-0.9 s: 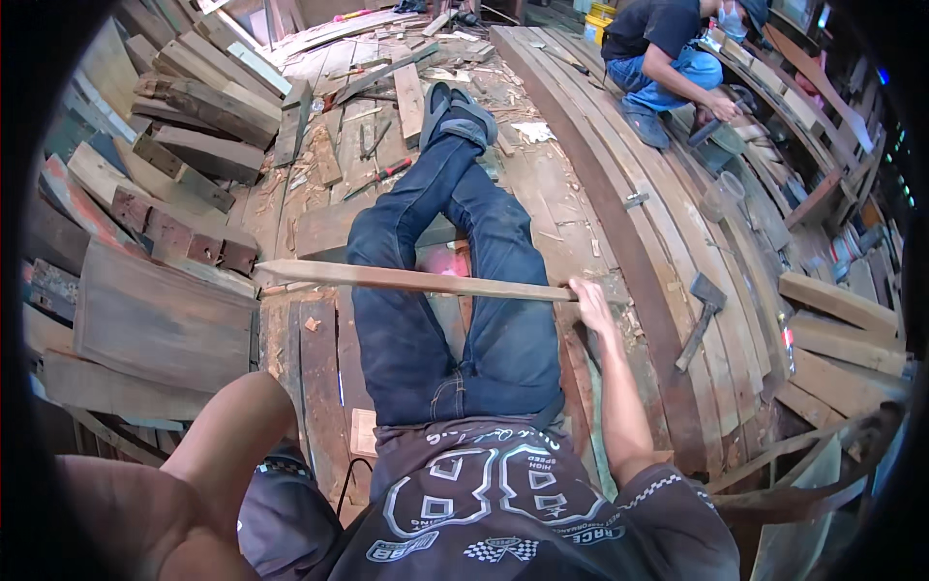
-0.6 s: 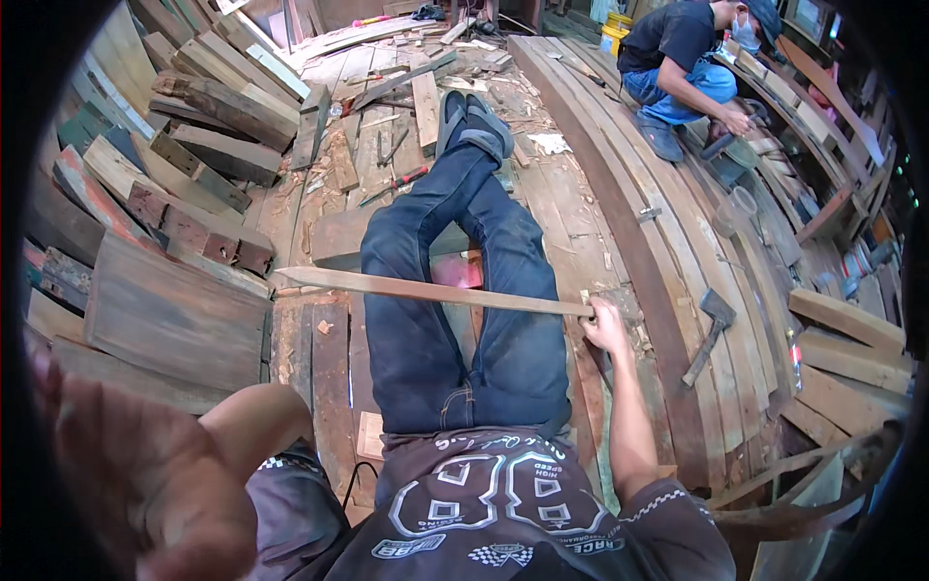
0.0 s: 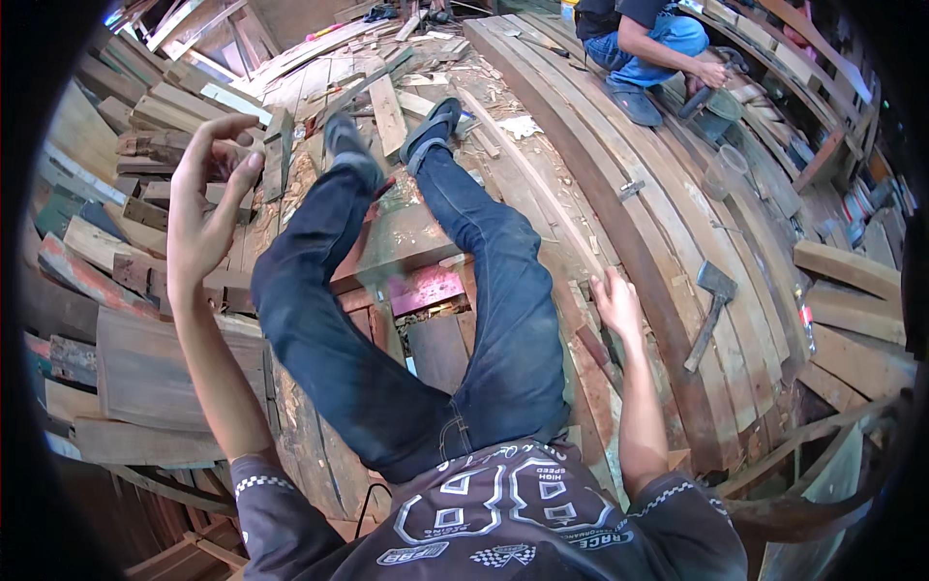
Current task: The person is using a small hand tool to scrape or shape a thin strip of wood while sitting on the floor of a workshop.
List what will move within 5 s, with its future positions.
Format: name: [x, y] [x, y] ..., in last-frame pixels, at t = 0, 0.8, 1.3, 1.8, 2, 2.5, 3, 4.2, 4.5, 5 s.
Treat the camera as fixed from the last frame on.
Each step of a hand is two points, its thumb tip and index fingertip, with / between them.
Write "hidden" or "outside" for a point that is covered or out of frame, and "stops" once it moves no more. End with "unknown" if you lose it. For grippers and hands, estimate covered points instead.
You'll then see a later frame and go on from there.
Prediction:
long thin pointed wooden strip: [540, 189] [477, 151] [490, 226] [474, 251] [470, 248] [471, 246] [460, 254] [450, 254] stops
pale rectangular wooden beam: [388, 113] [388, 113] [388, 113] [388, 113] [388, 113] [388, 113] [371, 116] [345, 122] stops
left hand: [252, 153]/[252, 121] [263, 175]/[256, 169] [305, 202]/[299, 200] [314, 214]/[313, 214] [308, 217]/[307, 217] [311, 212]/[311, 210] [311, 214]/[312, 212] [311, 229]/[309, 235] [298, 230]/[300, 236] [306, 231]/[308, 237]
right hand: [594, 280]/[603, 279] [530, 212]/[531, 215] [477, 210]/[480, 197] [466, 239]/[469, 223] [461, 240]/[464, 225] [464, 251]/[474, 235] [458, 265]/[459, 255] [442, 261]/[454, 247] [435, 261]/[443, 251] [436, 263]/[442, 251]

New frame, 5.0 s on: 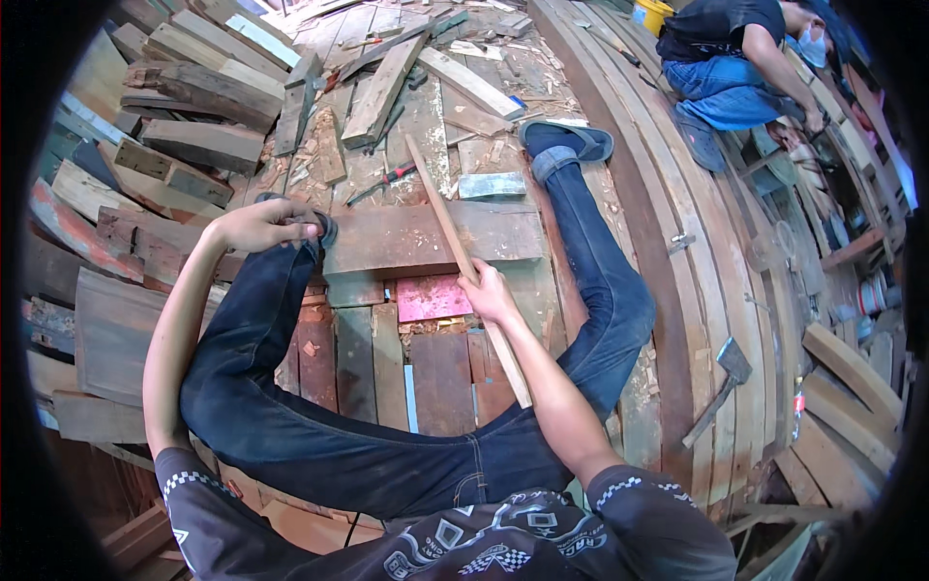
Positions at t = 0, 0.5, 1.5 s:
long thin pointed wooden strip: [469, 270] [510, 259] [526, 258]
left hand: [313, 230]/[315, 232] [347, 227]/[351, 226] [334, 254]/[329, 247]
right hand: [459, 277]/[466, 262] [503, 278]/[515, 260] [511, 260]/[530, 241]

